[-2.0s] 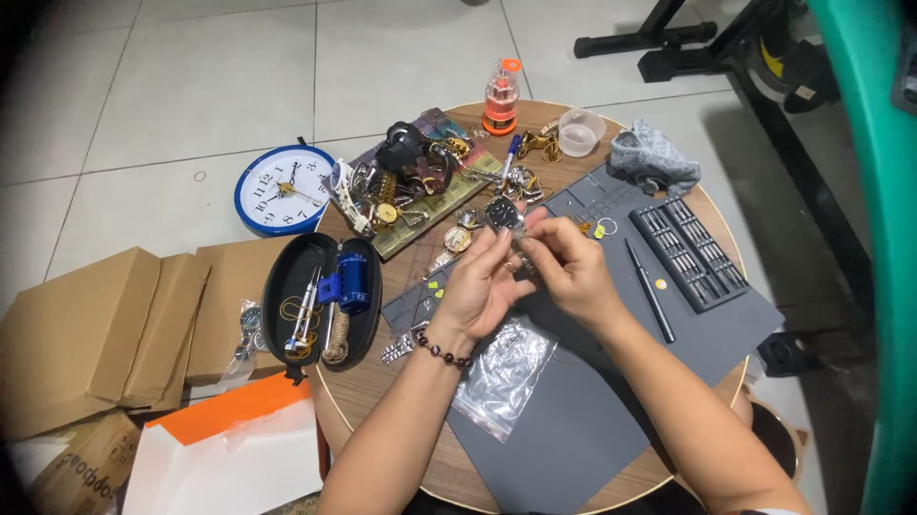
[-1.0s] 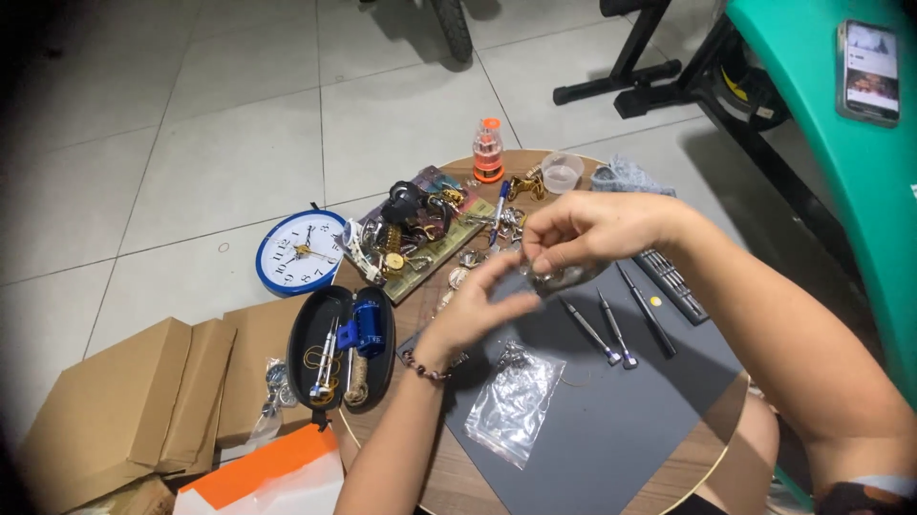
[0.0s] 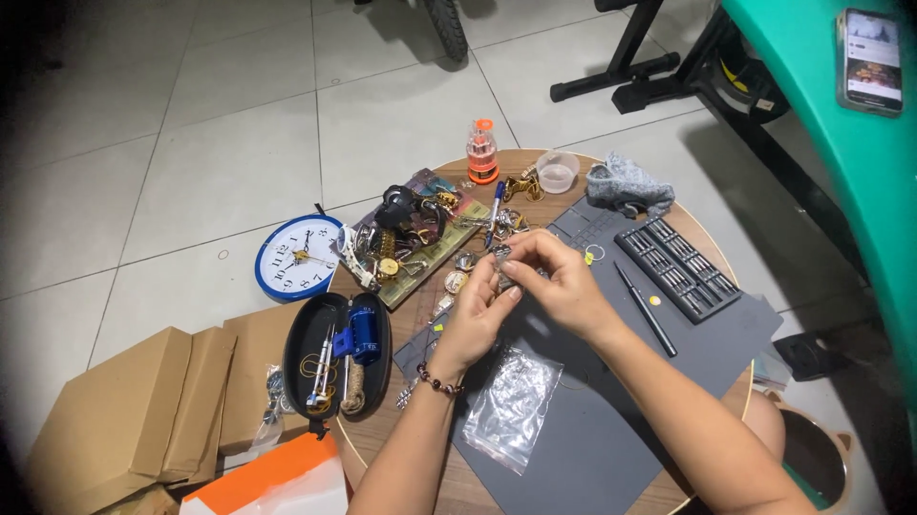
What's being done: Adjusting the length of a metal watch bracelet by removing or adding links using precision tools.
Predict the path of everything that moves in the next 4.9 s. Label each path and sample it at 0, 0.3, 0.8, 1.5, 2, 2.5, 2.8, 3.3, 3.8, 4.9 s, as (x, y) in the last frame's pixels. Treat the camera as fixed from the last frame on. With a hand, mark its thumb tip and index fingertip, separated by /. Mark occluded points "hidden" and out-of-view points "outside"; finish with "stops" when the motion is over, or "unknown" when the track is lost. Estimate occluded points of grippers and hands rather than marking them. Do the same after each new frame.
silver metal bracelet watch: (502, 266) (500, 261) (500, 267) (507, 275) (502, 272) (483, 280) (488, 275) (508, 272) stops
left hand: (517, 296)/(513, 251) (520, 300)/(510, 257) (516, 299)/(510, 251) (522, 305)/(523, 259) (519, 296)/(518, 255) (472, 253)/(480, 272) (482, 262)/(493, 282) (525, 295)/(531, 275) (522, 293)/(526, 285) (528, 303)/(535, 274)
right hand: (506, 270)/(508, 262) (499, 274)/(506, 268) (508, 283)/(513, 279) (510, 277)/(512, 271) (542, 235)/(545, 232) (546, 245)/(545, 235) (552, 239)/(549, 231) (518, 274)/(521, 270) (515, 273)/(516, 269) (506, 286)/(508, 282)

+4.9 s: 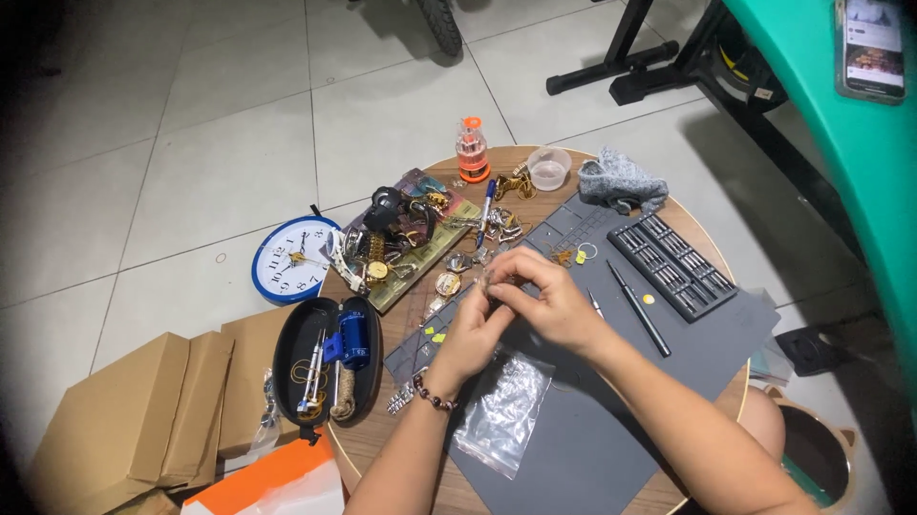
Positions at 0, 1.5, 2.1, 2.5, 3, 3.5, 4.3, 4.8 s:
silver metal bracelet watch: (487, 280) (488, 279) (494, 278) (494, 277) (498, 277) (460, 275) (442, 266) (434, 258)
grey cloth: (620, 182) (620, 182) (620, 182) (620, 182) (620, 182) (620, 182) (620, 182) (576, 176)
left hand: (515, 307)/(522, 277) (504, 298)/(509, 263) (506, 293)/(512, 277) (508, 293)/(515, 277) (513, 302)/(522, 286) (467, 294)/(459, 267) (456, 284)/(453, 250) (446, 269)/(448, 245)
right hand: (491, 291)/(492, 288) (536, 252)/(538, 239) (518, 272)/(515, 260) (502, 281)/(503, 276) (505, 282)/(507, 280) outside (826, 376)/(819, 372) (571, 161)/(584, 166)

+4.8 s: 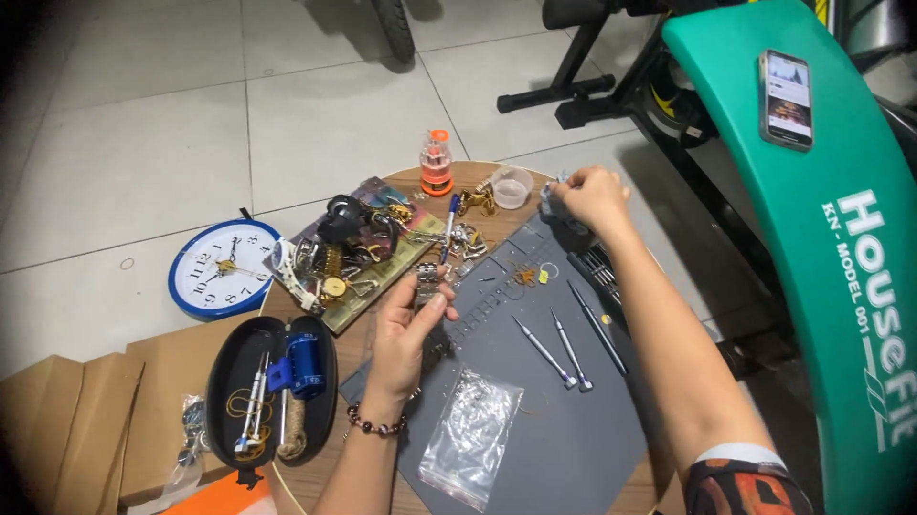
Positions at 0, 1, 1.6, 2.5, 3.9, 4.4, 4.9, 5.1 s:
silver metal bracelet watch: (428, 283) (433, 281) (435, 279) (449, 296) (435, 298) (443, 298) (410, 295) (399, 295)
grey cloth: (563, 203) hidden (606, 195) (500, 330) (498, 349) (494, 327) (523, 267) (540, 252)
left hand: (444, 297)/(443, 269) (445, 301)/(449, 271) (447, 299)/(453, 270) (468, 312)/(464, 273) (469, 309)/(453, 279) (471, 313)/(461, 291) (436, 301)/(427, 274) (423, 299)/(415, 275)
right hand: (556, 187)/(566, 192) (538, 168)/(538, 164) (518, 182)/(515, 182) (476, 302)/(473, 287) (468, 324)/(457, 284) (476, 287)/(465, 273) (512, 191)/(506, 182) (518, 187)/(516, 181)

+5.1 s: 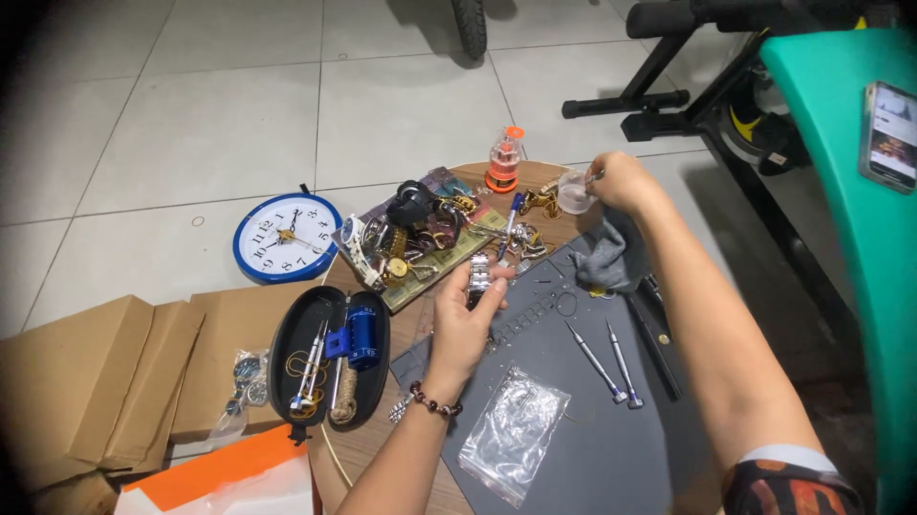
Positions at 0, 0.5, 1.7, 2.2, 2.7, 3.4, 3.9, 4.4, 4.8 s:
silver metal bracelet watch: (479, 276) (474, 276) (555, 285) (548, 289) (546, 293) (546, 289) (536, 283) (528, 275) (504, 286)
grey cloth: (608, 255) (598, 253) (573, 360) (573, 361) (572, 358) (576, 357) (576, 339) stops
left hand: (503, 283)/(496, 259) (499, 281)/(490, 257) (551, 338)/(547, 276) (551, 335)/(551, 283) (556, 341)/(556, 287) (550, 345)/(543, 271) (548, 319)/(540, 254) (532, 310)/(519, 238) (518, 301)/(493, 258)
right hand: (590, 188)/(588, 181) (578, 189)/(580, 184) (534, 312)/(552, 310) (537, 311)/(556, 310) (544, 318)/(554, 312) (537, 323)/(553, 322) (591, 243)/(575, 270) (576, 255)/(558, 266) (571, 263)/(564, 276)

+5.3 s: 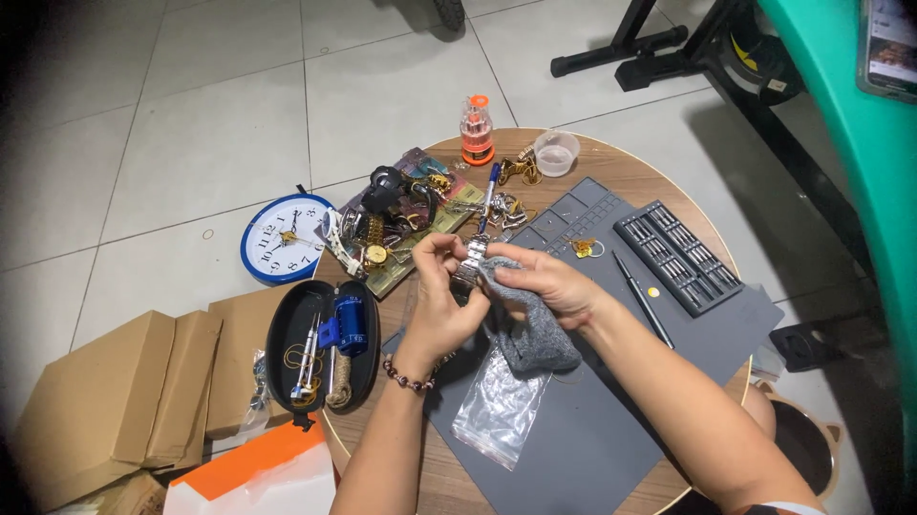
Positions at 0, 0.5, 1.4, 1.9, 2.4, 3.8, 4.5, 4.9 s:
silver metal bracelet watch: (470, 263) (494, 262) (497, 254) (497, 254) (501, 250) (474, 261) (483, 265) (487, 252)
left hand: (481, 292)/(453, 238) (504, 292)/(511, 273) (505, 294)/(516, 277) (513, 297)/(521, 283) (511, 289)/(517, 268) (492, 280)/(492, 244) (508, 286)/(501, 251) (500, 283)/(509, 254)
right hand: (497, 270)/(477, 248) (514, 241)/(505, 242) (487, 283)/(507, 277) (496, 255)/(516, 277) (491, 277)/(511, 271) (533, 219)/(492, 245) (523, 231)/(494, 248) (502, 250)/(487, 256)

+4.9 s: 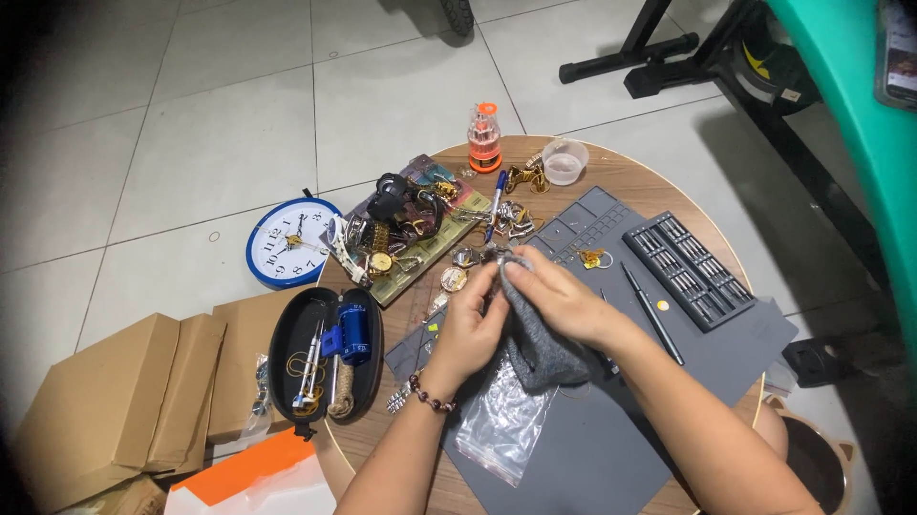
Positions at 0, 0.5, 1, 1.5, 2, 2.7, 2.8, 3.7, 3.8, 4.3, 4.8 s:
left hand: (507, 293)/(517, 263) (521, 303)/(531, 277) (513, 298)/(517, 264) (517, 306)/(525, 267) (515, 296)/(513, 257) (506, 300)/(520, 279) (519, 304)/(530, 288) (513, 307)/(524, 281) (514, 311)/(526, 283) (510, 304)/(516, 272) (514, 300)/(519, 282)
right hand: (510, 259)/(495, 265) (503, 262)/(508, 279) (495, 279)/(498, 274) (532, 241)/(521, 265) (537, 239)/(508, 255) (501, 284)/(493, 283) (504, 270)/(502, 288) (503, 293)/(496, 284) (525, 256)/(512, 281) (528, 255)/(514, 256) (501, 281)/(500, 294)

